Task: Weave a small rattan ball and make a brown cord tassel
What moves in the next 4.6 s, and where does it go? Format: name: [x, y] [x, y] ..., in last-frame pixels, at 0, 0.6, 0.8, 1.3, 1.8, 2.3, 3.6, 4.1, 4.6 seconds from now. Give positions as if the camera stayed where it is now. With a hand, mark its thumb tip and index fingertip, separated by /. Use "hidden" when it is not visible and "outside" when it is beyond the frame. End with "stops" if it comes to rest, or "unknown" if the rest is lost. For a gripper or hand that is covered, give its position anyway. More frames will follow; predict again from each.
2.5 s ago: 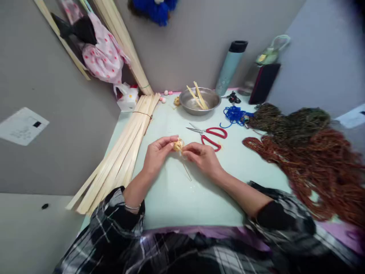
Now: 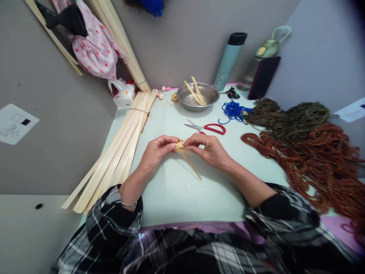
small woven rattan ball: [179, 146] [183, 150] [183, 152] [183, 152] [191, 162] [189, 156] [170, 140] [169, 139] [173, 144]
red-handled scissors: [205, 129] [205, 129] [205, 129] [205, 129] [205, 129] [205, 129] [202, 132] [201, 135] [193, 149]
left hand: [178, 144]/[177, 143] [184, 142]/[182, 142] [182, 139]/[185, 146] [183, 141]/[182, 148] [191, 148]/[195, 157] [189, 149]/[193, 150] [172, 140]/[172, 133] [169, 138]/[169, 133] [175, 141]/[174, 140]
right hand: [186, 147]/[183, 149] [181, 146]/[183, 147] [181, 143]/[184, 145] [182, 142]/[186, 145] [190, 137]/[194, 138] [194, 131]/[197, 133] [204, 136]/[203, 132] [194, 144]/[190, 127] [186, 156]/[177, 148]

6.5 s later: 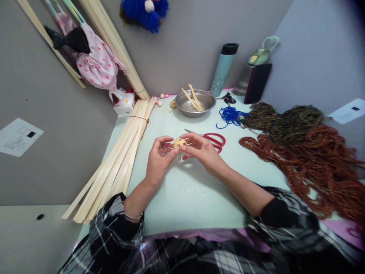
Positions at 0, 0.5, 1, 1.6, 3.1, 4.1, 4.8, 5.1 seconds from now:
left hand: [179, 148]/[171, 140] [176, 148]/[179, 146] [178, 148]/[179, 149] stops

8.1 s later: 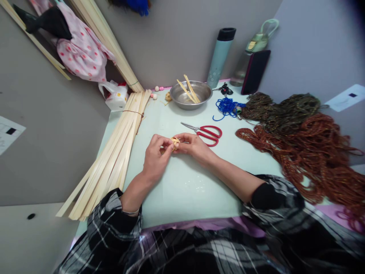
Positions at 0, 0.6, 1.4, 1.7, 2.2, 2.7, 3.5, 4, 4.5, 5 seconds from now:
small woven rattan ball: [176, 142] [175, 143] [174, 142] [175, 143] [175, 142] [175, 142] [174, 134] [172, 136] [166, 133] [156, 131]
left hand: [174, 145]/[174, 146] [174, 146]/[173, 145] [174, 145]/[171, 145] [174, 145]/[172, 146] [174, 145]/[171, 146] [173, 144]/[171, 145] [164, 139]/[162, 134] [149, 132]/[151, 134] [167, 136]/[167, 132] [153, 132]/[155, 125]
right hand: [173, 145]/[174, 140] [173, 143]/[175, 141] [173, 145]/[172, 141] [172, 144]/[173, 142] [172, 145]/[176, 143] [172, 144]/[177, 143] [177, 136]/[178, 134] [176, 138]/[176, 137] [179, 134]/[180, 138] [203, 137]/[201, 134]

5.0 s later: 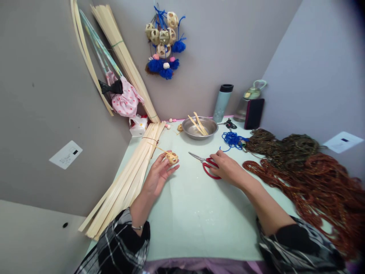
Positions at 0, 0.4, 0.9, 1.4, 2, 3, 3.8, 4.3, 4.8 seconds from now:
small woven rattan ball: [172, 158] [169, 158] [171, 161] [173, 164] [174, 162] [172, 162] [172, 163] [169, 161] [188, 171]
red-handled scissors: [207, 163] [202, 156] [191, 169] [192, 171] [194, 169] [192, 171] [193, 171] [199, 158] [204, 158]
left hand: [170, 159]/[171, 153] [166, 156]/[169, 153] [168, 157]/[173, 155] [170, 159]/[177, 157] [170, 159]/[177, 155] [178, 165]/[174, 155] [178, 164]/[174, 156] [166, 157]/[175, 158] [184, 166]/[189, 173]
right hand: [212, 166]/[210, 163] [205, 163]/[202, 148] [192, 177]/[186, 162] [193, 176]/[187, 163] [194, 172]/[188, 163] [190, 179]/[188, 164] [191, 176]/[188, 167] [203, 163]/[200, 160] [188, 171]/[184, 169]

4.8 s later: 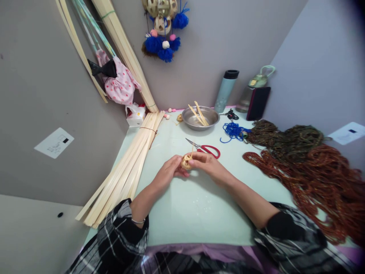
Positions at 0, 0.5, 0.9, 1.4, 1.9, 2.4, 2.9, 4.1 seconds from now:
small woven rattan ball: [187, 161] [190, 158] [189, 157] [186, 159] [183, 160] [180, 158] [171, 150] [176, 156]
red-handled scissors: [204, 148] [204, 148] [204, 148] [204, 148] [204, 148] [204, 148] [198, 147] [194, 161]
left hand: [183, 156]/[188, 163] [190, 165]/[184, 162] [186, 158]/[186, 156] [182, 155]/[186, 155] [183, 156]/[185, 153] [179, 154]/[182, 152] [167, 148]/[171, 146] [175, 153]/[175, 151]
right hand: [187, 161]/[183, 160] [192, 152]/[188, 157] [187, 162]/[185, 153] [185, 164]/[184, 153] [183, 168]/[184, 156] [192, 157]/[189, 154] [202, 155]/[198, 142] [193, 165]/[187, 152]

